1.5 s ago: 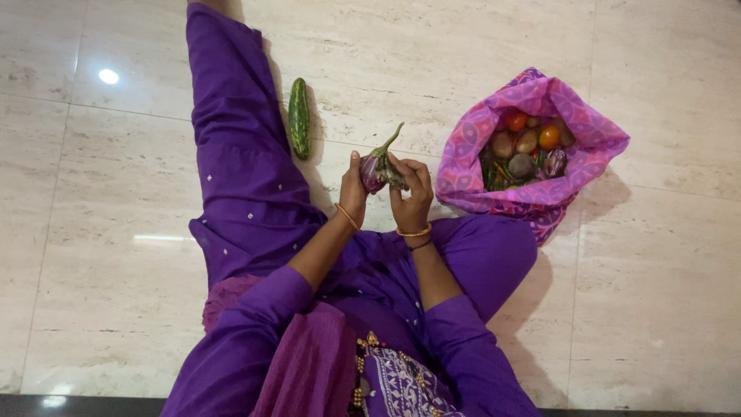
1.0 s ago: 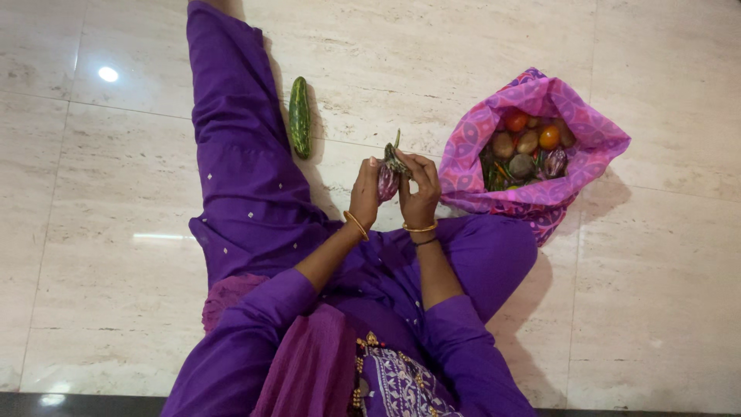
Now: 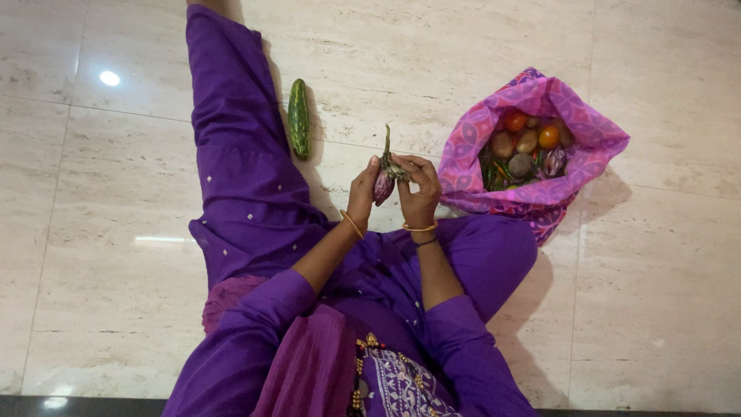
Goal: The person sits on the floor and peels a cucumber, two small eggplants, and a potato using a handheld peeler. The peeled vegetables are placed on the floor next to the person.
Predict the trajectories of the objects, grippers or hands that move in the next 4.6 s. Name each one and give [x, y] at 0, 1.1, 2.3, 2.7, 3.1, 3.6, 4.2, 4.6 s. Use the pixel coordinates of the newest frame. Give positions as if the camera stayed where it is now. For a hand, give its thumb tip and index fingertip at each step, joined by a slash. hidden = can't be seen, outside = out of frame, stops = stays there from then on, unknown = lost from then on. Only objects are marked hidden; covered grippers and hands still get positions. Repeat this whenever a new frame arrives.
striped purple eggplant: [384, 182] [372, 166] [367, 163] [388, 182] [374, 175] [382, 181] [363, 166] [378, 179]
small green checked cloth: [397, 170] [388, 174] [378, 178] [399, 168] [389, 174] [391, 180] [378, 178] [391, 175]
left hand: [370, 157]/[385, 179] [354, 153]/[376, 164] [353, 146]/[363, 158] [379, 162]/[391, 172] [357, 153]/[375, 160] [372, 157]/[389, 166] [341, 150]/[365, 151] [365, 154]/[386, 165]
right hand: [399, 174]/[396, 155] [394, 177]/[387, 158] [385, 182]/[379, 164] [403, 174]/[399, 153] [395, 179]/[388, 158] [401, 180]/[389, 159] [388, 183]/[378, 166] [399, 179]/[388, 162]

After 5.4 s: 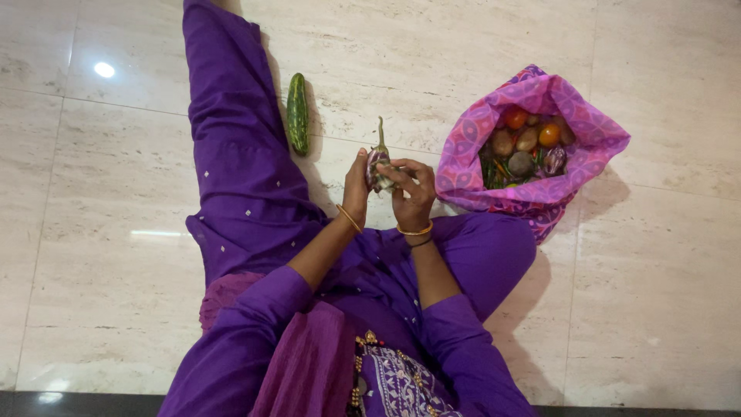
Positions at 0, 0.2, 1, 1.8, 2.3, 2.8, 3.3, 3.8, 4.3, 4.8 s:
striped purple eggplant: [376, 168] [385, 177] [381, 180] [378, 175] [361, 168] [390, 188] [347, 143] [332, 118] [325, 103] [319, 117]
striped purple eggplant: [555, 160] [555, 160] [555, 160] [555, 160] [555, 160] [555, 160] [555, 160] [555, 160] [555, 160] [573, 155]
small green checked cloth: [386, 178] [404, 165] [400, 168] [392, 181] [379, 175] [399, 171] [368, 182] [513, 142] [552, 165] [580, 158]
left hand: [360, 151]/[380, 160] [369, 158]/[388, 170] [362, 159]/[387, 174] [365, 157]/[380, 163] [338, 151]/[365, 154] [378, 164]/[392, 168] [348, 126]/[346, 133] [344, 132]/[347, 114] [332, 119]/[334, 96] [348, 157]/[340, 131]
right hand: [397, 179]/[383, 165] [410, 170]/[404, 149] [404, 173]/[398, 152] [393, 178]/[387, 164] [387, 181]/[381, 160] [403, 174]/[396, 154] [380, 186]/[368, 169] [511, 149]/[523, 146] [538, 165]/[570, 154] [547, 159]/[585, 151]

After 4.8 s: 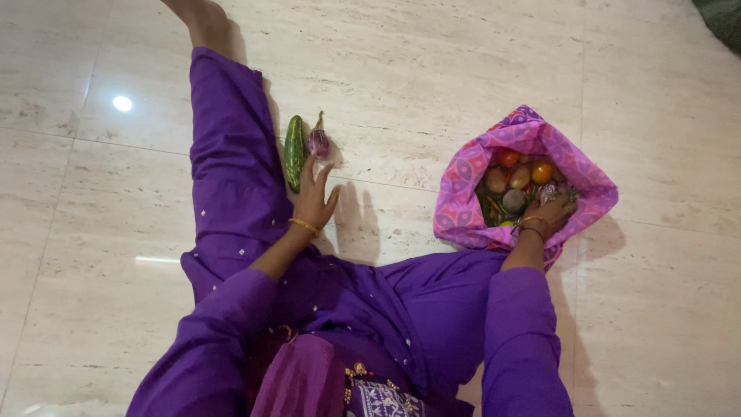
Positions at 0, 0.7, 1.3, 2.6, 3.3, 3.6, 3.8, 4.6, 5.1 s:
striped purple eggplant: [549, 192] [506, 187] [329, 223] [334, 231] [329, 228] [332, 225] [331, 218] [331, 224] [337, 231]
small green checked cloth: [566, 192] [536, 196] [366, 218] [368, 220] [365, 219] [358, 218] [339, 233] [337, 233] [358, 221]
left hand: [338, 188]/[331, 163] [352, 225]/[356, 211] [341, 219]/[340, 198] [352, 230]/[353, 203] [357, 240]/[350, 203] [351, 233]/[347, 201] [352, 234]/[344, 198] [355, 246]/[350, 205] [364, 250]/[355, 212]
right hand: [534, 192]/[571, 186] [504, 192]/[547, 188] [349, 235]/[362, 213] [366, 218]/[363, 206] [364, 219]/[361, 204] [360, 226]/[353, 211] [348, 241]/[334, 224] [350, 244]/[333, 232] [369, 227]/[353, 211]

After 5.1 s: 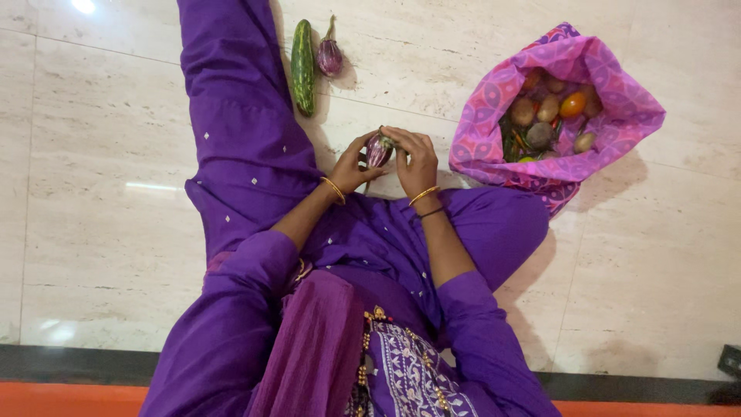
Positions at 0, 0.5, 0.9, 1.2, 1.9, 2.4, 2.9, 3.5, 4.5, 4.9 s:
striped purple eggplant: [377, 151] [370, 143] [379, 146] [374, 135] [378, 146] [383, 151] [370, 139] stops
small green checked cloth: [388, 141] [374, 152] [393, 139] [367, 160] [387, 143] [392, 143] [374, 158] [374, 152] [378, 154] [382, 147]
left hand: [385, 174]/[376, 132] [374, 164]/[368, 127] [367, 151]/[373, 129] [362, 143]/[365, 125] [370, 148]/[374, 125] [375, 157]/[377, 131] [369, 152]/[363, 126] [362, 147]/[370, 123] [366, 143]/[369, 124] [363, 137]/[374, 124]
right hand: [400, 148]/[384, 129] [386, 158]/[368, 144] [402, 147]/[388, 128] [376, 164]/[360, 147] [396, 154]/[382, 135] [403, 148]/[386, 131] [385, 164]/[367, 147] [387, 160]/[371, 141] [385, 158]/[371, 143] [392, 155]/[377, 137]

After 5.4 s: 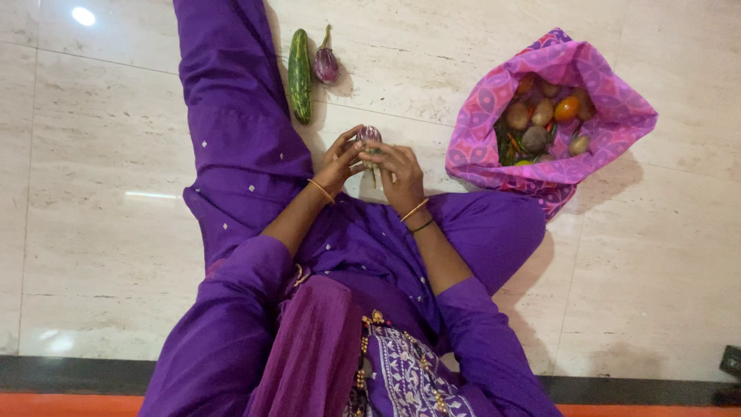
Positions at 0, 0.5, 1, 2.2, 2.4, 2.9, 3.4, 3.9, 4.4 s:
striped purple eggplant: [368, 141] [371, 150] [362, 135] [365, 147] [372, 158] [367, 146] [369, 149] [375, 163] [357, 100]
small green checked cloth: [370, 160] [385, 152] [356, 170] [364, 166] [387, 145] [364, 166] [369, 163] [382, 150] [366, 165]
left hand: [358, 145]/[360, 129] [361, 146]/[371, 134] [353, 138]/[355, 119] [352, 137]/[366, 128] [360, 148]/[376, 137] [355, 144]/[365, 132] [358, 149]/[368, 136] [365, 152]/[376, 142] [365, 102]/[354, 81]
right hand: [382, 164]/[364, 153] [396, 156]/[374, 142] [368, 176]/[348, 168] [378, 166]/[360, 155] [399, 153]/[383, 135] [376, 166]/[359, 154] [381, 165]/[366, 152] [397, 156]/[381, 139] [383, 167]/[362, 156]

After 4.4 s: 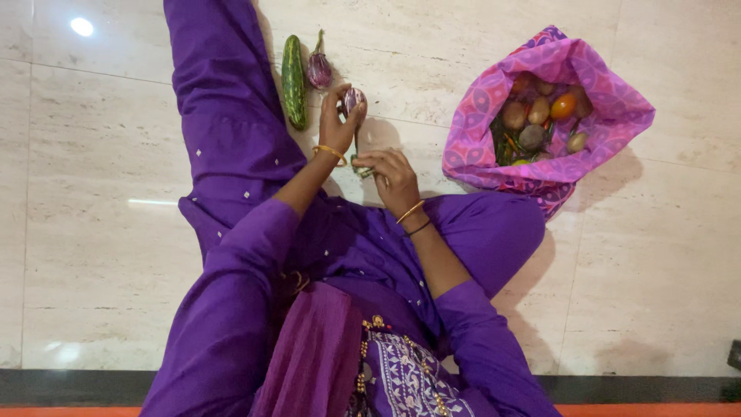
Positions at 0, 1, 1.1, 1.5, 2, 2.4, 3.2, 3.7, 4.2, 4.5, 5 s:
striped purple eggplant: [318, 70] [316, 64] [314, 64] [313, 67] [339, 63] stops
striped purple eggplant: [352, 104] [349, 51] [349, 50] [353, 53] [378, 56] [385, 64] [385, 64] [387, 63] [373, 59] stops
small green checked cloth: [362, 169] [394, 147] [395, 147] [394, 148] [395, 146] [394, 147] [404, 147] [399, 148] [402, 148] [418, 143] [540, 131]
green cucumber: [293, 81] [293, 81] [293, 81] [293, 81] [293, 81] [293, 79] [281, 57] stops
left hand: [362, 105]/[350, 84] [347, 76]/[350, 35] [349, 79]/[350, 37] [345, 81]/[350, 40] [369, 83]/[377, 39] [336, 71]/[319, 35] [287, 82]/[292, 46] [372, 86]/[396, 71] [368, 76]/[380, 60] [378, 89]/[378, 70] [392, 92]/[401, 60]
right hand: [380, 171]/[358, 161] [406, 155]/[391, 138] [406, 155]/[391, 138] [404, 156]/[390, 140] [405, 156]/[390, 138] [404, 155]/[389, 138] [409, 156]/[398, 138] [407, 156]/[395, 138] [408, 154]/[397, 138] [422, 149]/[417, 131] [534, 130]/[549, 122]

